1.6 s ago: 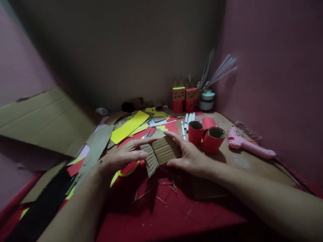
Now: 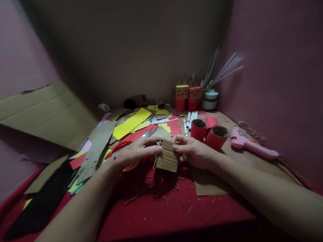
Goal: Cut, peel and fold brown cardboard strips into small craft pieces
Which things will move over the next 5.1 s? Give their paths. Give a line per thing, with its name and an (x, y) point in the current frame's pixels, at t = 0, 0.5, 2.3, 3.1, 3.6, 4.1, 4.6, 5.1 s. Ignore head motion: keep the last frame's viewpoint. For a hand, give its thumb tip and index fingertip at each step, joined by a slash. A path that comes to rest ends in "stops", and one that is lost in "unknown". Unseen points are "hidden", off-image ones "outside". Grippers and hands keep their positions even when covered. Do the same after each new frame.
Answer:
left hand: (164, 149)/(172, 142) (167, 144)/(173, 141) (136, 186)/(139, 155) (171, 168)/(166, 144) (170, 168)/(168, 144) (167, 165)/(167, 144) (169, 167)/(168, 143) (169, 168)/(168, 144)
right hand: (172, 149)/(175, 145) (169, 148)/(169, 143) (162, 174)/(161, 144) (170, 173)/(162, 148) (171, 173)/(161, 145) (169, 173)/(163, 147) (170, 172)/(164, 146) (171, 171)/(164, 147)

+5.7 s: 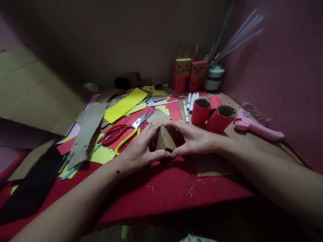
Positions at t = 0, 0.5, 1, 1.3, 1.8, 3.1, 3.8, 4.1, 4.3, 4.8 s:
small folded corrugated cardboard piece: (165, 140) (165, 143) (164, 141) (164, 142) (166, 136) (165, 133) (162, 136) stops
left hand: (168, 151)/(167, 126) (162, 156)/(167, 124) (162, 155)/(167, 127) (162, 158)/(166, 125) (155, 136)/(152, 113) (154, 133)/(154, 118) (158, 148)/(162, 121) (158, 149)/(164, 122) (158, 152)/(164, 121) (160, 150)/(164, 119)
right hand: (171, 156)/(161, 129) (169, 143)/(159, 131) (170, 155)/(159, 129) (171, 156)/(159, 130) (171, 129)/(166, 118) (172, 123)/(169, 115) (167, 150)/(159, 121) stops

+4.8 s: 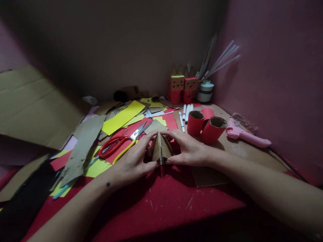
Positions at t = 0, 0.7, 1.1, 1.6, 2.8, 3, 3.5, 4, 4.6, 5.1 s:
small folded corrugated cardboard piece: (161, 149) (159, 146) (158, 147) (154, 145) (154, 143) (156, 146) (155, 146) (155, 147) stops
light blue pencil: (68, 187) (68, 187) (68, 187) (68, 187) (68, 187) (68, 187) hidden hidden hidden (92, 159)
long brown cardboard strip: (84, 147) (84, 147) (84, 147) (84, 147) (84, 147) (84, 147) (84, 147) (84, 147) (72, 145) (78, 150)
left hand: (159, 162)/(162, 131) (155, 155)/(151, 128) (151, 155)/(152, 130) (145, 153)/(153, 129) (150, 142)/(153, 135) (150, 142)/(153, 134) (126, 132)/(129, 127) (96, 134)/(100, 132) (93, 166)/(97, 167) (95, 162)/(87, 170)
right hand: (166, 162)/(158, 135) (169, 153)/(162, 128) (168, 155)/(162, 131) (165, 156)/(164, 126) (170, 154)/(167, 145) (170, 160)/(167, 151) (169, 154)/(167, 148) (168, 154)/(167, 149) stops

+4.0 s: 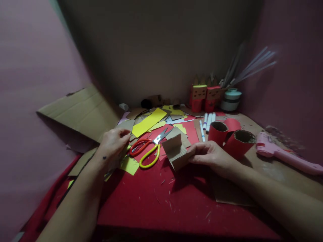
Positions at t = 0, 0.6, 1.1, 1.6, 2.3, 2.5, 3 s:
small folded corrugated cardboard piece: (177, 153) (177, 155) (178, 155) (177, 157) (181, 159) (182, 161) (192, 168)
light blue pencil: hidden hidden (128, 155) (135, 140) (175, 144) (178, 145) (180, 148)
long brown cardboard strip: (123, 131) (116, 143) (120, 148) stops
left hand: (129, 136)/(131, 134) (126, 161)/(128, 162) (128, 158)/(122, 163) (132, 137)/(127, 141) (175, 151)/(177, 148) (178, 154)/(181, 151) (181, 161)/(185, 164)
right hand: (189, 161)/(188, 156) (188, 162)/(187, 157) (188, 163)/(186, 157) (187, 164)/(185, 160) (187, 166)/(185, 166) (187, 170)/(188, 169) (187, 173)/(190, 173)

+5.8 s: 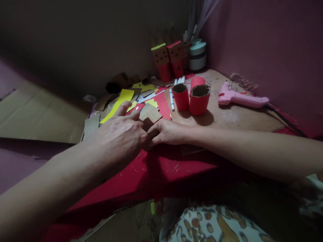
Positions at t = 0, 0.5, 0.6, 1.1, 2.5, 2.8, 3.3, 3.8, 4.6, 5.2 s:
small folded corrugated cardboard piece: (148, 132) (146, 134) (147, 132) (147, 135) (152, 139) (154, 139) (155, 143) (156, 142) (156, 140) (149, 140)
light blue pencil: hidden (131, 134) (124, 130) (107, 134) hidden hidden hidden hidden hidden (78, 111)
right hand: (149, 147)/(147, 147) (151, 146)/(145, 146) (152, 143)/(144, 144) (154, 123)/(132, 115) (160, 134)/(151, 125) (157, 142)/(155, 140) (156, 144)/(154, 144) (153, 148)/(151, 148) (153, 148)/(154, 148) (150, 154)/(143, 150)

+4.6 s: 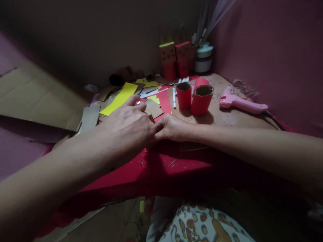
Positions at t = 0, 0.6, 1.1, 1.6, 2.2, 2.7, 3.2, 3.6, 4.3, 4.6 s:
small folded corrugated cardboard piece: (154, 134) (148, 133) (144, 130) (148, 123) (147, 135) (149, 122) (151, 110) stops
light blue pencil: hidden (81, 96) (101, 111) (94, 114) stops
long brown cardboard strip: (90, 120) (90, 120) (90, 120) (90, 120) (90, 120) (90, 120) (77, 120) (58, 97) (83, 108) (91, 97)
right hand: (151, 141)/(152, 141) (147, 146)/(141, 142) (149, 141)/(145, 142) (153, 134)/(148, 135) (152, 147)/(145, 147) unknown

